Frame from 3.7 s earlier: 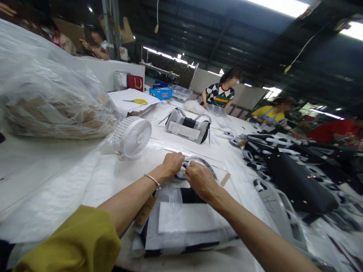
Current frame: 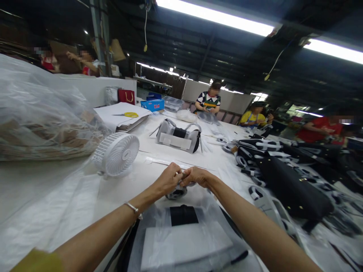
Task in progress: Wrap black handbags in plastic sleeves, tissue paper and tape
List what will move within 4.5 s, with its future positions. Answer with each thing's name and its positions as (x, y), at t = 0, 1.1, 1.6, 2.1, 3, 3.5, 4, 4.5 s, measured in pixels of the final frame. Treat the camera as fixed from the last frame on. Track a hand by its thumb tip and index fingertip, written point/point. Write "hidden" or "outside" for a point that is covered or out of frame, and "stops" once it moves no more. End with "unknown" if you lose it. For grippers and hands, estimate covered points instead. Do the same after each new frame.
piece of clear tape: hidden hidden hidden hidden hidden outside outside (177, 176)
left hand: (182, 176)/(181, 177) (178, 183)/(175, 182) (175, 180)/(174, 182) (176, 184)/(175, 183) (175, 176)/(173, 180) (174, 176)/(174, 181) (177, 180)/(173, 181) (175, 174)/(172, 179)
right hand: (182, 186)/(182, 182) (178, 180)/(178, 179) (178, 179)/(174, 182) (176, 181)/(173, 181) (325, 258)/(322, 268) outside outside (177, 179)/(182, 173)

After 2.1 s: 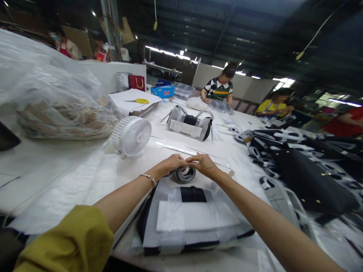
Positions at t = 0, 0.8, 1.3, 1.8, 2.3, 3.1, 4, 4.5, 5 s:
black handbag wrapped in white tissue: (193, 213) (193, 213) (193, 213) (193, 213) (193, 213) (193, 213) (193, 213) (193, 213) (201, 214)
coiled strap in plastic: (184, 173) (185, 168) (185, 169) (184, 170) (182, 172) (180, 171) (181, 173) (189, 170) (192, 168)
piece of clear tape: hidden hidden (340, 271) outside (187, 160) (181, 164) hidden hidden hidden
left hand: (186, 167)/(185, 166) (184, 161)/(183, 164) (184, 160)/(184, 165) (187, 164)/(183, 165) (185, 158)/(182, 163) (182, 163)/(177, 161) (183, 164)/(179, 163) (168, 167)/(162, 165) (175, 184)/(166, 189)
right hand: (186, 165)/(183, 165) (338, 249)/(333, 257) (357, 268)/(347, 268) outside (188, 162)/(192, 157) (183, 162)/(186, 162) (184, 167)/(182, 162) (213, 167)/(212, 159) (229, 203)/(229, 213)

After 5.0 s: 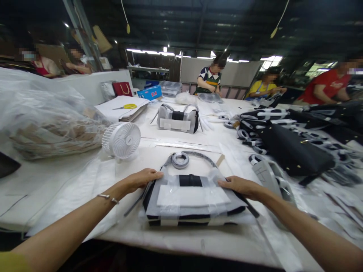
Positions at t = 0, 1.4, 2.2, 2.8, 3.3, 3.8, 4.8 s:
black handbag wrapped in white tissue: (192, 196) (179, 125) stops
black handbag with gold clasp: (295, 151) (295, 151) (295, 151) (291, 148) (304, 119) (197, 194) (206, 215)
left hand: (166, 176)/(160, 182) (165, 127)/(159, 124) (189, 166)/(192, 162) (188, 166)/(190, 159) (192, 164)/(193, 157) (165, 171)/(172, 173) (159, 199)/(160, 209)
right hand: (216, 183)/(219, 192) (202, 134)/(209, 126) (329, 168)/(327, 173) (315, 153)/(310, 155) (341, 123)/(354, 118) (233, 193)/(232, 190) (237, 201)/(236, 189)

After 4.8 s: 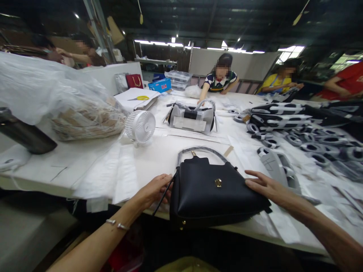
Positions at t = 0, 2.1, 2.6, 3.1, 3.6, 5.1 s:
black handbag with gold clasp: (214, 190) hidden (207, 175) (212, 172) stops
narrow clear plastic sleeve: hidden (334, 200) (319, 213) (221, 271) (196, 263) (182, 243)
right hand: (244, 181)/(242, 173) (325, 186)/(332, 193) (329, 220)/(311, 192) outside/(226, 258) unknown

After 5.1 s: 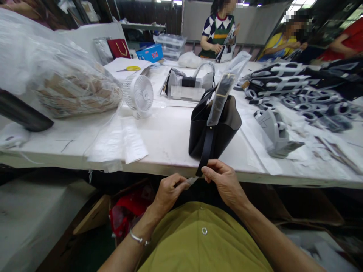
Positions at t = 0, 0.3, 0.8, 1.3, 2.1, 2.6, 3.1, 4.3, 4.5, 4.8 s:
narrow clear plastic sleeve: (191, 182) (192, 182) (191, 178) (195, 180) (194, 183) (195, 182) (198, 179) (203, 162) (200, 165) (200, 163)
left hand: (188, 182)/(187, 187) (189, 182)/(191, 185) (190, 179)/(187, 183) (191, 180)/(192, 184) (196, 182)/(194, 184) (197, 179)/(195, 180) (201, 167)/(196, 169) (201, 141)/(200, 145) (202, 131)/(202, 133) (201, 127)/(201, 129)
right hand: (202, 167)/(203, 168) (202, 167)/(203, 168) (203, 167)/(203, 167) (203, 167)/(204, 167) (203, 166)/(204, 167) (203, 166)/(203, 167) (214, 160)/(207, 159) (218, 168)/(213, 168) (219, 162)/(214, 164) (219, 140)/(216, 144)

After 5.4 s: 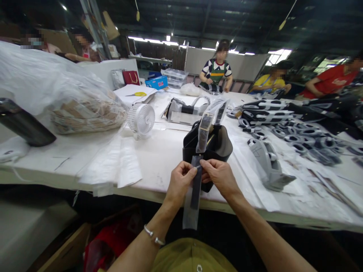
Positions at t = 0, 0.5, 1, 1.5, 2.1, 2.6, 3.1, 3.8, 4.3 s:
narrow clear plastic sleeve: (192, 195) (192, 197) (195, 203) (195, 190) (192, 196) (198, 182) (197, 181) (199, 182) (199, 178)
piece of clear tape: hidden hidden hidden hidden hidden hidden hidden (290, 187) (213, 182)
left hand: (197, 167)/(192, 171) (195, 169)/(199, 167) (199, 174)/(203, 167) (190, 189)/(196, 195) (203, 163)/(203, 175) (205, 164)/(203, 173) (204, 166)/(200, 172) (205, 167)/(202, 171) (204, 168)/(203, 178)
right hand: (198, 161)/(200, 169) (196, 159)/(199, 169) (196, 158)/(203, 169) (198, 156)/(202, 171) (201, 157)/(206, 172) (221, 160)/(215, 169) (287, 167)/(283, 172) (293, 183)/(297, 190) (219, 180)/(219, 187)

